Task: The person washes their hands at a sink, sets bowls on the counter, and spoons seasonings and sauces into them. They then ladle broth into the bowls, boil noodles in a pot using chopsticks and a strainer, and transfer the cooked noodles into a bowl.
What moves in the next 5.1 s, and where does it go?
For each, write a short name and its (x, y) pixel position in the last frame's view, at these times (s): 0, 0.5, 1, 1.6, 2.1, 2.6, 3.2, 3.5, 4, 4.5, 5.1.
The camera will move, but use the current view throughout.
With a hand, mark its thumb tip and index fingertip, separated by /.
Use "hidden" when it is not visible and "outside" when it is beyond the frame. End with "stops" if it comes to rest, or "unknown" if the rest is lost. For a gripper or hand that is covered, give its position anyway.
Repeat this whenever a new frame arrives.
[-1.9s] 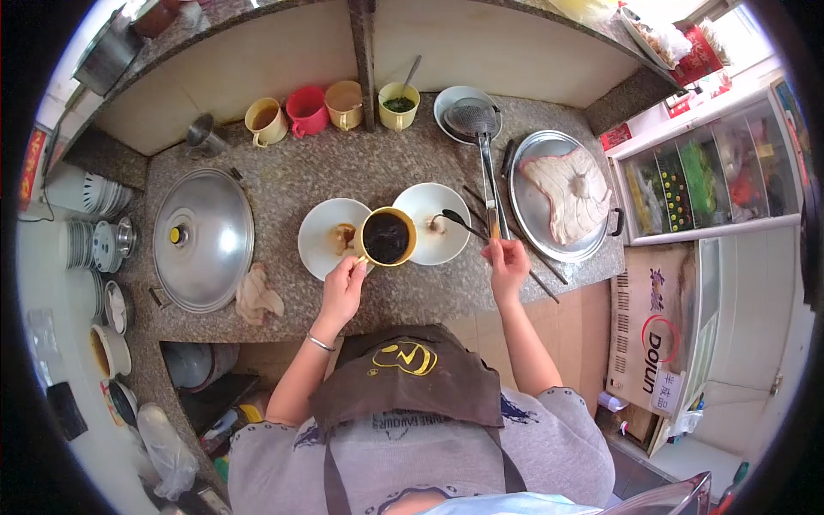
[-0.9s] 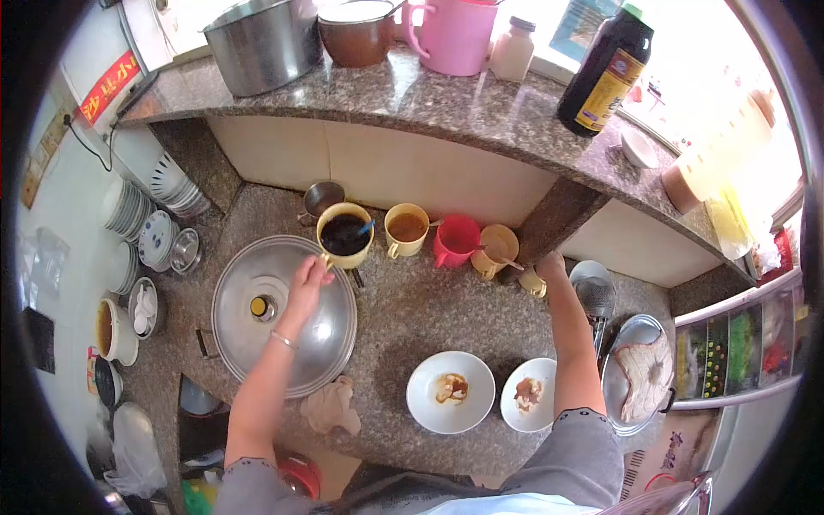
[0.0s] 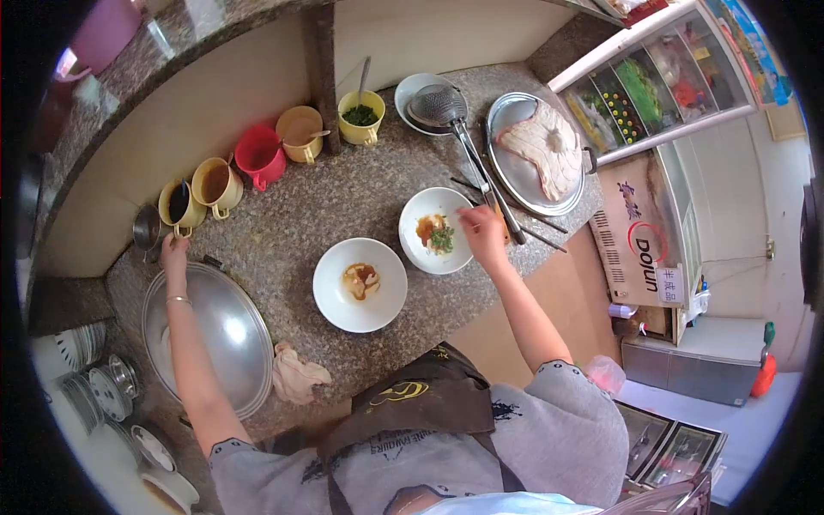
steel pot lid under a cloth: (536, 153) (536, 153) (541, 151) (529, 116) stops
white cloth with red trim: (543, 149) (543, 149) (543, 146) (531, 107) stops
red plastic basket: hidden hidden hidden hidden hidden hidden hidden (433, 306) (441, 328) stops
bunch of lettuce leaves: hidden hidden hidden hidden hidden hidden hidden hidden (453, 319) (558, 284) hidden
left hand: (179, 235)/(177, 233) (198, 322)/(191, 314) (299, 351)/(287, 346) (304, 386)/(293, 381) (337, 410)/(332, 404) (395, 450)/(395, 448) (418, 438)/(418, 436) (406, 357)/(397, 352) (418, 331)/(413, 327) (419, 337)/(414, 334) (423, 339)/(408, 332)
right hand: (458, 230)/(454, 221) (503, 222)/(502, 217) (558, 141)/(564, 128) (545, 102)/(553, 88) (531, 320)/(525, 320) (435, 302)/(435, 293) (458, 289)/(454, 287) (406, 300)/(402, 300) (453, 306)/(452, 298) (562, 285)/(556, 273) (459, 326)/(456, 321)

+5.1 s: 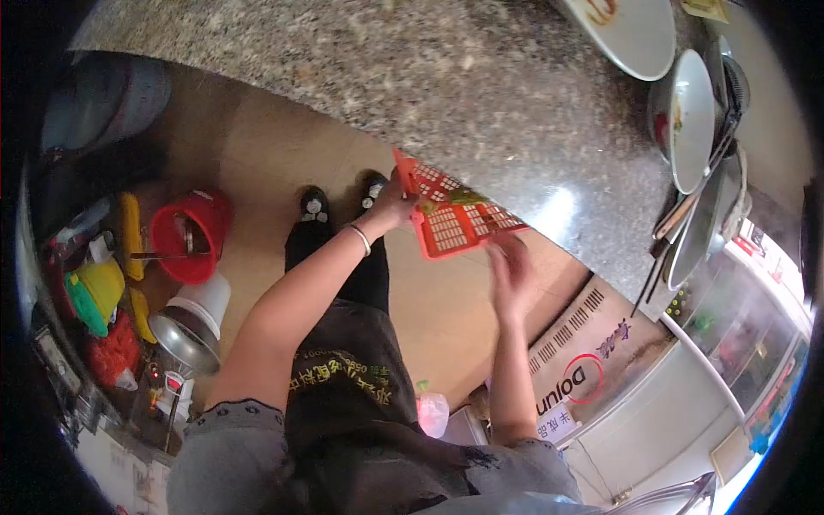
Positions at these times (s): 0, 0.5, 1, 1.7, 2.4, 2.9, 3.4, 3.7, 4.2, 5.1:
red plastic basket: (453, 212) (457, 205) (448, 212) (457, 204) (450, 185) (450, 192) (452, 202) (445, 217) hidden hidden
bunch of lettuce leaves: hidden hidden hidden hidden (472, 168) (481, 188) (456, 189) (429, 198) (684, 256) (705, 268)
long dark chopsticks: (650, 277) (650, 277) (650, 277) (650, 277) (650, 277) (650, 277) (650, 277) (650, 277) (650, 277) (659, 241)
left hand: (417, 199)/(411, 167) (418, 201)/(410, 173) (418, 201)/(409, 169) (420, 200)/(411, 171) (416, 197)/(406, 162) (418, 199)/(402, 162) (419, 200)/(405, 165) (420, 200)/(413, 176) (416, 181)/(411, 166) (403, 263)/(387, 211)
right hand: (516, 242)/(517, 231) (439, 144)/(447, 137) (518, 288)/(516, 257) (521, 260)/(515, 249) (479, 193)/(478, 192) (496, 182)/(510, 172) (449, 158)/(467, 143) (422, 178)/(434, 162) (704, 272)/(719, 273) (616, 320)/(619, 318)

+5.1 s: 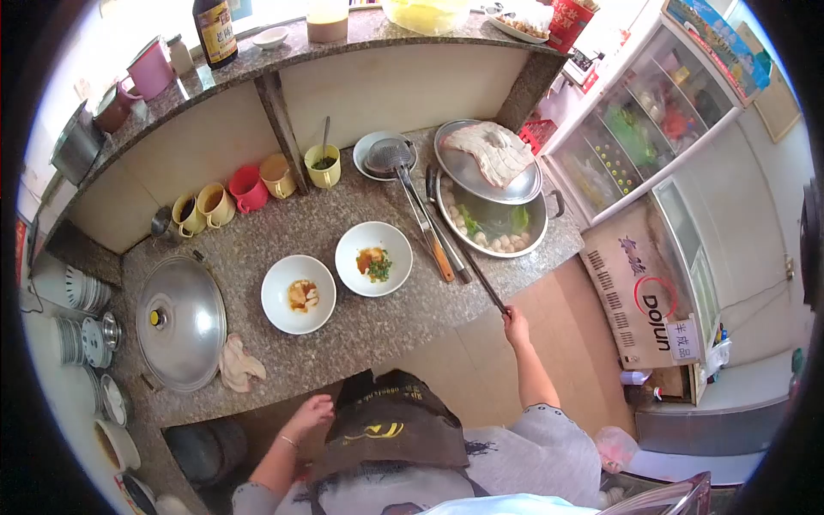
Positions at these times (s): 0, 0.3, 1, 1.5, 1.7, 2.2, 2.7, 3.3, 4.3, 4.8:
steel pot lid under a cloth: (487, 161) (487, 161) (496, 159) (494, 188) (497, 198) stops
white cloth with red trim: (492, 151) (492, 151) (502, 149) (499, 180) (505, 190) stops
large steel lid with yellow knob: (180, 323) (180, 323) (180, 323) (180, 323) (180, 323) (180, 323) (180, 323) (172, 324) (137, 450) (132, 431)
long dark chopsticks: (471, 264) (509, 293) (566, 258) (502, 296) (483, 275) (437, 232) (443, 253) stops
long black ladle: (435, 225) (435, 225) (435, 225) (435, 225) (435, 225) (435, 225) (427, 201) (394, 291) (238, 328) (193, 336)
left hand: (331, 405)/(330, 399) (355, 369)/(355, 364) (511, 150)/(507, 134) (516, 169)/(513, 157) (521, 186)/(517, 173) (491, 215)/(481, 194) (176, 339)/(165, 333) (154, 316)/(147, 305) (116, 455)/(108, 449) (111, 438)/(104, 431)
right hand: (506, 316)/(509, 312) (550, 351)/(548, 348) (611, 285)/(611, 290) (556, 324)/(551, 328) (514, 295)/(512, 293) (461, 268)/(462, 251) (450, 245)/(456, 230) (392, 382)/(397, 375) (225, 329)/(224, 322) (226, 359)/(227, 350)

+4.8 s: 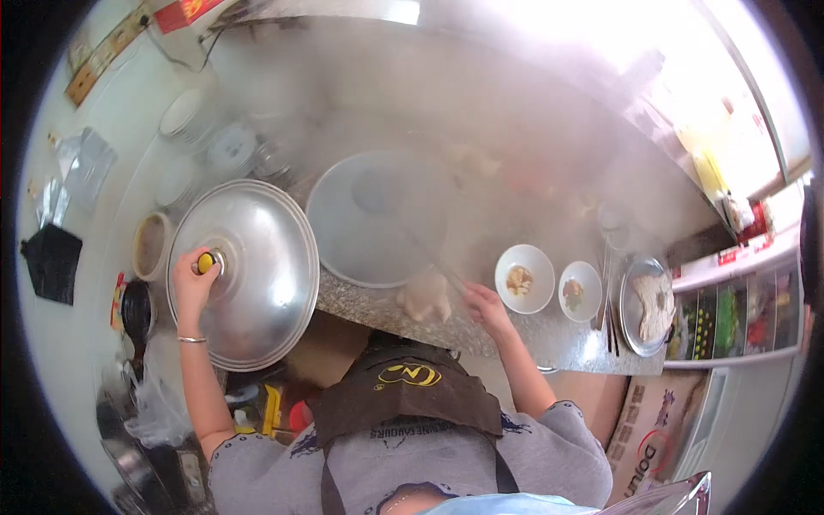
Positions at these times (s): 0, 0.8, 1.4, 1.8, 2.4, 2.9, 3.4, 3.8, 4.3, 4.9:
large steel lid with yellow knob: (242, 274) (314, 236) (318, 241) (307, 241) (269, 271) (231, 332) (234, 317) (292, 274) (363, 244) (387, 219)
long black ladle: (418, 245) (582, 340) (606, 359) (623, 351) (513, 253) (400, 230) (412, 248) (497, 269) (559, 336) (585, 333)
left hand: (214, 268)/(206, 253) (289, 215)/(286, 198) (297, 220)/(294, 202) (284, 222)/(281, 206) (247, 262)/(241, 245) (217, 330)/(207, 315) (220, 313)/(213, 298) (270, 264)/(266, 245) (346, 222)/(348, 205) (381, 201)/(386, 185)
right hand: (469, 293)/(464, 284) (576, 410)/(578, 398) (587, 416)/(592, 409) (593, 417)/(604, 410) (535, 350)/(545, 333) (414, 250)/(417, 246) (463, 299)/(458, 293) (538, 358)/(535, 344) (559, 412)/(562, 401) (571, 417)/(579, 407)

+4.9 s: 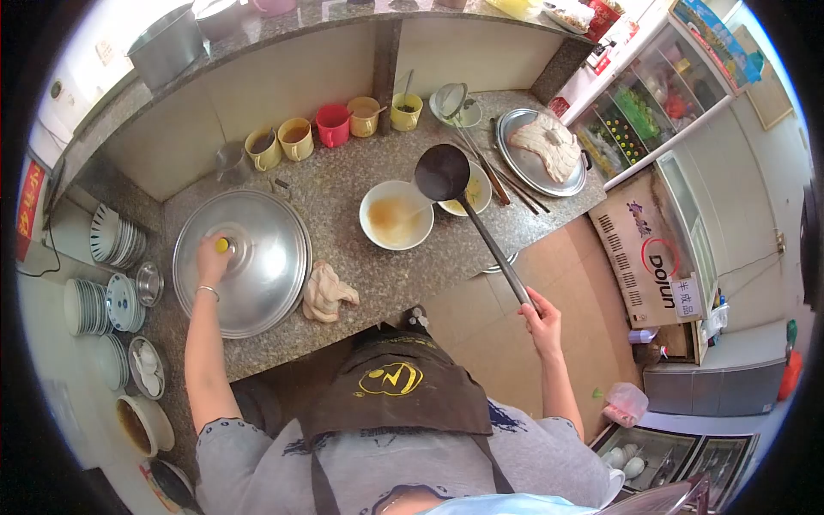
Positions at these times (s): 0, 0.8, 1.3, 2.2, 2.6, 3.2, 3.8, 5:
steel pot lid under a cloth: (541, 151) (541, 151) (541, 151) (558, 145) (543, 131) (257, 260) (251, 250) (372, 184)
white cloth with red trim: (547, 144) (547, 144) (547, 144) (564, 139) (550, 120) (254, 235) (257, 222) (369, 171)
large steel lid with yellow knob: (241, 263) (248, 260) (260, 265) stops
long dark chopsticks: (514, 184) (514, 184) (514, 184) (530, 198) (547, 233) (565, 230) (589, 190) (591, 159)
long black ladle: (476, 221) (485, 215) (504, 144) (489, 154) stops
left hand: (229, 252)/(223, 236) (233, 253)/(224, 236) (278, 256)/(261, 243) (570, 142)/(564, 131) (551, 123)/(540, 108) (248, 238)/(227, 233) (223, 238)/(203, 236) (488, 177)/(482, 182)
right hand: (524, 306)/(526, 290) (535, 298)/(540, 280) (540, 199)/(540, 183) (543, 214)/(543, 207) (561, 248)/(562, 243) (620, 262)/(618, 260) (628, 181)/(628, 180) (599, 157)/(596, 157)

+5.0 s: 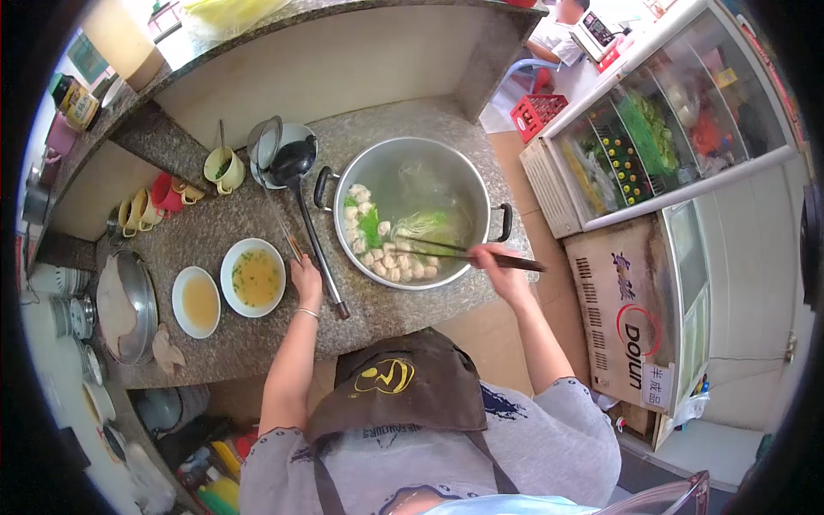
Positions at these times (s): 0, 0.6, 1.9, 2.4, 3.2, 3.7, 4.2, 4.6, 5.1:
long dark chopsticks: (466, 252) (445, 236) (473, 237) (481, 238) (487, 244) (484, 258) (501, 229) (481, 255) (479, 260)
wire strainer with wooden handle: (276, 203) (347, 215) (393, 247) (393, 256) (388, 266) (373, 256) (380, 284) (370, 274) (378, 285)
left hand: (306, 258)/(304, 260) (346, 310)/(342, 302) (378, 292)/(374, 292) (364, 293)/(367, 299) (361, 308)/(362, 310) (355, 319)/(355, 317) (348, 317)/(355, 319) (351, 321)/(353, 311) (356, 322)/(358, 319)
right hand: (479, 253)/(475, 251) (448, 236)/(446, 234) (475, 235)/(473, 232) (490, 238)/(486, 234) (501, 240)/(496, 237) (489, 252)/(485, 250) (512, 233)/(507, 230) (494, 252)/(487, 250) (485, 258)/(483, 254)

